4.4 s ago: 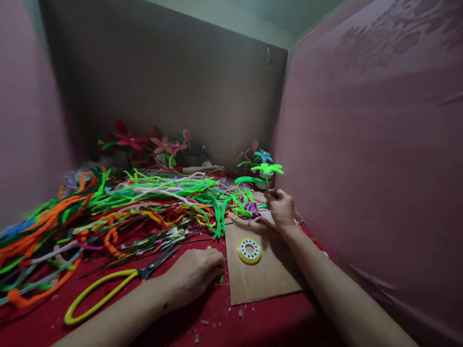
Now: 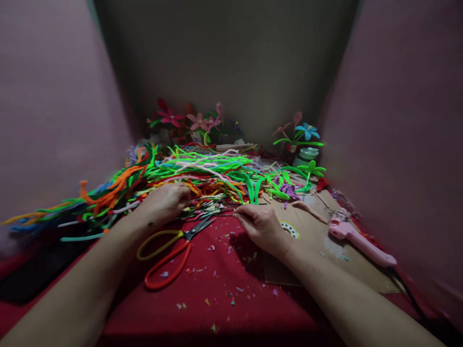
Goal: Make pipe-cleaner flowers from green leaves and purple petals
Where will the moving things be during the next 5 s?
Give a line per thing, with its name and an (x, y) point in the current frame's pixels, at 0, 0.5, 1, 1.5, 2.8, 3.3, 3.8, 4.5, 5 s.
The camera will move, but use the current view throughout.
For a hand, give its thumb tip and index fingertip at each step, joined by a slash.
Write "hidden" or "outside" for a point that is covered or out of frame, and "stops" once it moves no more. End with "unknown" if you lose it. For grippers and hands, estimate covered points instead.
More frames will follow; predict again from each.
wire stem with pale stamens: (226, 209) (218, 210) (233, 206) (235, 210) (238, 205) (239, 192) (244, 202) (244, 202) (238, 201)
purple pipe-cleaner petal: hidden hidden hidden hidden hidden hidden (290, 188) (301, 164) (257, 195)
right hand: (236, 216)/(232, 220) (233, 215)/(230, 219) (239, 202)/(239, 203) (242, 200)/(240, 202) (239, 207)/(242, 209) (268, 181)/(263, 184) (296, 190)/(292, 187) (308, 159)/(304, 161) (270, 195)/(273, 190)

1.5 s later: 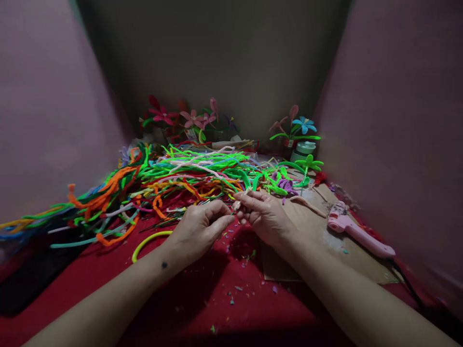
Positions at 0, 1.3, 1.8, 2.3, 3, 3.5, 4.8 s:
wire stem with pale stamens: (233, 208) (236, 203) (236, 190) (243, 200) (242, 199) (236, 199) (233, 199)
purple pipe-cleaner petal: hidden hidden hidden (290, 184) (299, 159) (255, 192) (256, 195)
left hand: (236, 217)/(229, 227) (240, 208)/(233, 227) (244, 187)/(245, 194) (248, 204)/(245, 210) (248, 206)/(245, 212) (245, 202)/(247, 208) (248, 209)/(245, 213)
right hand: (240, 198)/(238, 200) (237, 205)/(240, 207) (266, 177)/(261, 180) (296, 185)/(292, 183) (307, 153)/(303, 156) (268, 191)/(271, 186) (294, 206)/(293, 196)

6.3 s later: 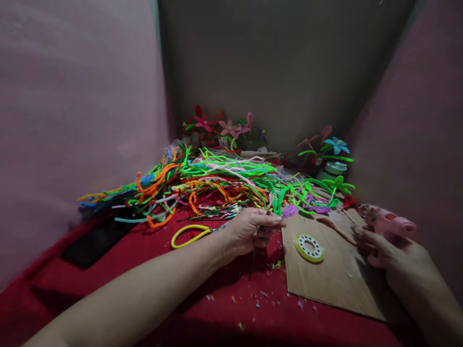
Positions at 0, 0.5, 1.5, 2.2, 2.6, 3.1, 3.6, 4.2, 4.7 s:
wire stem with pale stamens: (255, 208) (264, 203) (243, 184) stops
purple pipe-cleaner petal: (289, 211) (287, 201) (262, 175) stops
pink hot glue gun: (391, 230) (376, 203) (315, 207) (312, 207) stops
left hand: (283, 223)/(282, 227) (280, 212)/(278, 218) (259, 189)/(256, 190) (261, 191)/(257, 193) stops

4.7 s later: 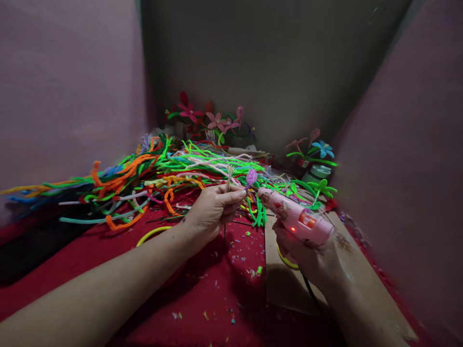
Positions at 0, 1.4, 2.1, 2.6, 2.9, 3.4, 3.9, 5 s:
wire stem with pale stamens: (228, 187) (226, 186) (235, 191) (242, 200) (245, 205) (251, 196) (260, 204) (262, 207)
purple pipe-cleaner petal: (251, 177) (252, 178) (263, 182) (279, 199) (282, 204) (286, 192) stops
pink hot glue gun: (299, 219) hidden (357, 259) (372, 270) stops
left hand: (246, 193)/(241, 196) (246, 193)/(243, 196) (254, 202)/(251, 199) (267, 215)/(263, 214) (268, 220)/(263, 223) (253, 196)/(254, 204) (262, 204)/(256, 212) (265, 211)/(259, 220)

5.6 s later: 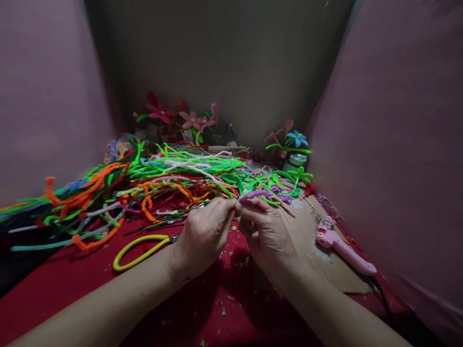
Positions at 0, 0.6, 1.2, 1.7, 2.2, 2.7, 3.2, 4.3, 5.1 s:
wire stem with pale stamens: (237, 203) (220, 210) (221, 213) (222, 212) (221, 212) (223, 210) (226, 212) (235, 216) (235, 215)
purple pipe-cleaner petal: (255, 195) (238, 176) (229, 170) (230, 171) (229, 171) (226, 171) (228, 176) (227, 195) (237, 198)
purple pipe-cleaner petal: hidden hidden (275, 189) (276, 190) (276, 190) (290, 175) (245, 188) (250, 187) (251, 184)
left hand: (235, 215)/(242, 215) (233, 195)/(234, 201) (232, 193)/(229, 198) (233, 194)/(230, 200) (231, 194)/(230, 199) (229, 196)/(231, 198) (232, 199)/(234, 203) (242, 216)/(237, 213) (241, 212)/(239, 210)
right hand: (239, 208)/(246, 206) (262, 195)/(264, 189) (279, 192)/(276, 189) (272, 198)/(281, 192) (279, 202)/(282, 197) (292, 176)/(286, 171) (251, 193)/(244, 190) (234, 215)/(236, 206) (241, 211)/(241, 208)

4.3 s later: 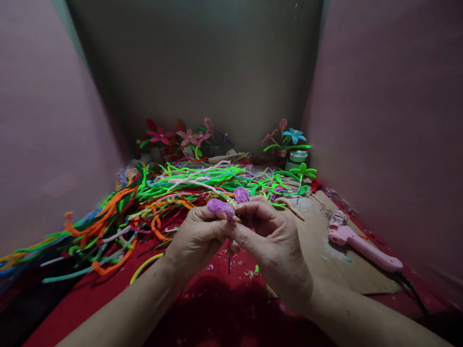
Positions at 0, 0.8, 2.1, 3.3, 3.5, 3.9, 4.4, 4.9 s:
wire stem with pale stamens: (231, 227) (231, 226) (228, 214) (228, 217) (224, 214) (215, 202) (195, 197) (205, 199)
purple pipe-cleaner petal: (221, 207) (230, 208) (212, 187) (215, 205) (209, 194) (199, 180) (183, 168) (199, 178)
purple pipe-cleaner petal: (242, 196) (242, 193) (242, 199) (251, 202) (245, 198) (235, 186) (212, 177) (219, 180)
pink hot glue gun: (351, 238) (351, 238) (351, 238) (345, 234) (348, 231) (333, 185) (266, 197) (261, 201)
left hand: (238, 225)/(234, 223) (237, 222)/(235, 220) (230, 213)/(234, 219) (230, 225)/(230, 222) (227, 219)/(229, 219) (218, 205)/(221, 206) (201, 190)/(202, 194) (209, 195)/(210, 197)
right hand: (229, 226)/(230, 217) (235, 221)/(234, 218) (246, 205)/(246, 191) (356, 244)/(347, 225) (357, 240)/(351, 222) (324, 197)/(317, 196) (261, 211)/(254, 218) (260, 213)/(257, 225)

